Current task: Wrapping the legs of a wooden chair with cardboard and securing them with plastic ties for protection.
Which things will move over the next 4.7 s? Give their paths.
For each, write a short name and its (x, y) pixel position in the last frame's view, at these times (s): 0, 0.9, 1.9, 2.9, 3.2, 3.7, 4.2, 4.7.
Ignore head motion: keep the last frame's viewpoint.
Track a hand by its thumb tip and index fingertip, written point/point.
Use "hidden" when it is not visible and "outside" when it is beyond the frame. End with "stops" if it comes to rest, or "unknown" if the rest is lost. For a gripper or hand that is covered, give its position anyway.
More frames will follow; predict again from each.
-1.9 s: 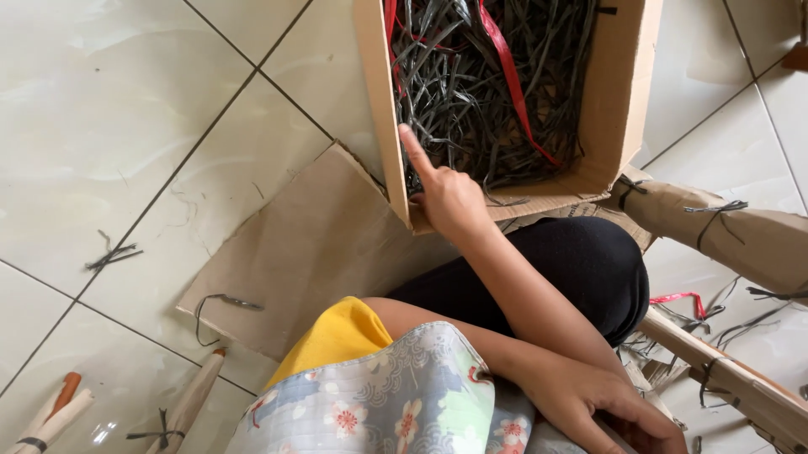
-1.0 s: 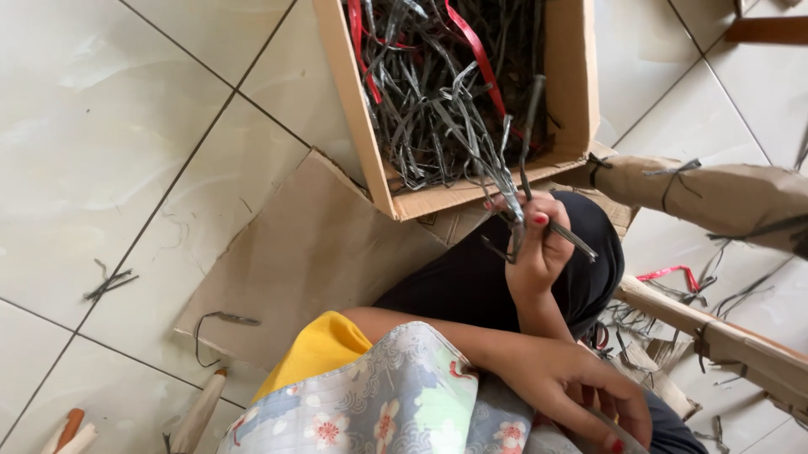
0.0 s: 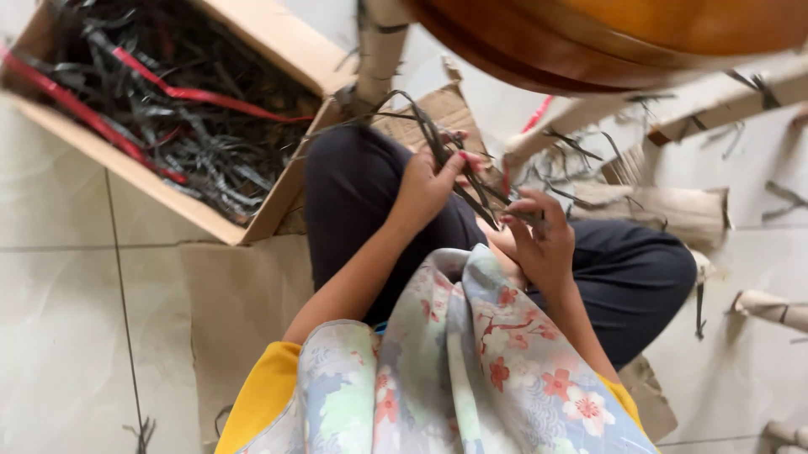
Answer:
bunch of black plastic ties: (457, 170) (594, 138) (599, 150) stops
single black plastic tie: hidden hidden (562, 141) (524, 176) (524, 181) (520, 172) (524, 170) (530, 171)
left hand: (460, 155)/(464, 136) (508, 164)/(496, 129) (511, 129)/(516, 93) (517, 186)/(515, 181) (522, 197)/(522, 192) (522, 162)/(516, 159) (521, 172)/(521, 161) (524, 176)/(526, 168)
right hand: (505, 217)/(520, 200) (596, 167)/(594, 157) (575, 141)/(563, 120) (545, 170)/(543, 174) (531, 176)/(535, 177) (519, 182)/(527, 178) (530, 175)/(531, 169) (532, 182)/(534, 173)

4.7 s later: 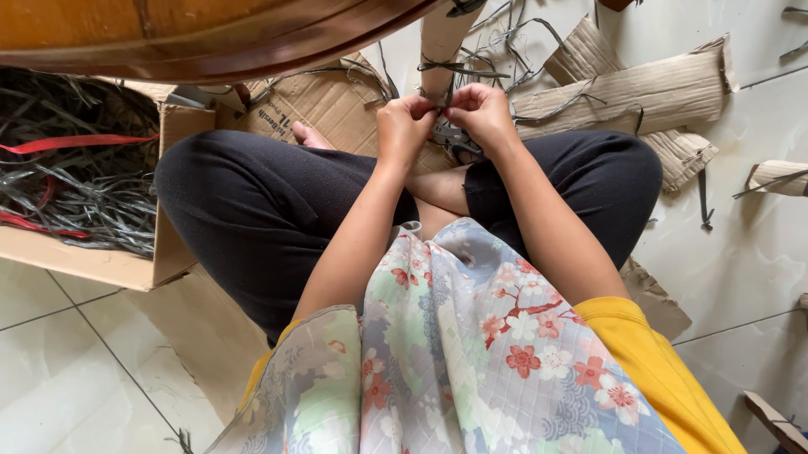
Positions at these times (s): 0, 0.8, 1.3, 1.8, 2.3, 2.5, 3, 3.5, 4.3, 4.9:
single black plastic tie: (441, 106) (423, 102) (429, 87) (435, 83) (441, 90) (441, 90) (435, 95) (439, 90) (435, 92) (433, 87)
left hand: (432, 116)/(433, 105) (396, 73)/(417, 80) (378, 66)/(392, 66) (416, 80)/(421, 91) (434, 90)/(431, 92) (432, 97)/(432, 90) (439, 91)/(433, 91) (438, 99)/(430, 87) (425, 94)/(426, 109) (425, 94)/(427, 107)
right hand: (451, 117)/(449, 105) (442, 132)/(434, 125) (469, 119)/(456, 118) (466, 97)/(458, 102) (456, 107)/(455, 104) (458, 100)/(461, 99) (438, 120)/(438, 113) (442, 98)/(445, 93) (439, 101)/(446, 101) (440, 90)/(435, 97)

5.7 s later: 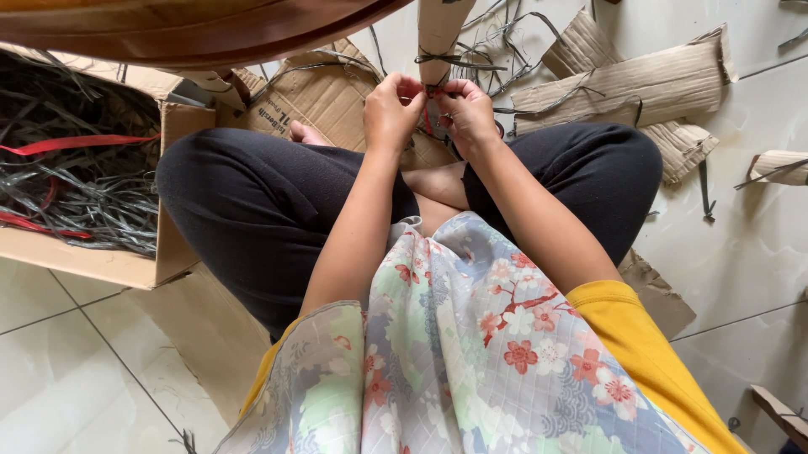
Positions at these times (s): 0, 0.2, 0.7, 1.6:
right hand: (440, 92)/(446, 86) (439, 92)/(444, 86) (441, 94)/(442, 86) (466, 75)/(464, 71)

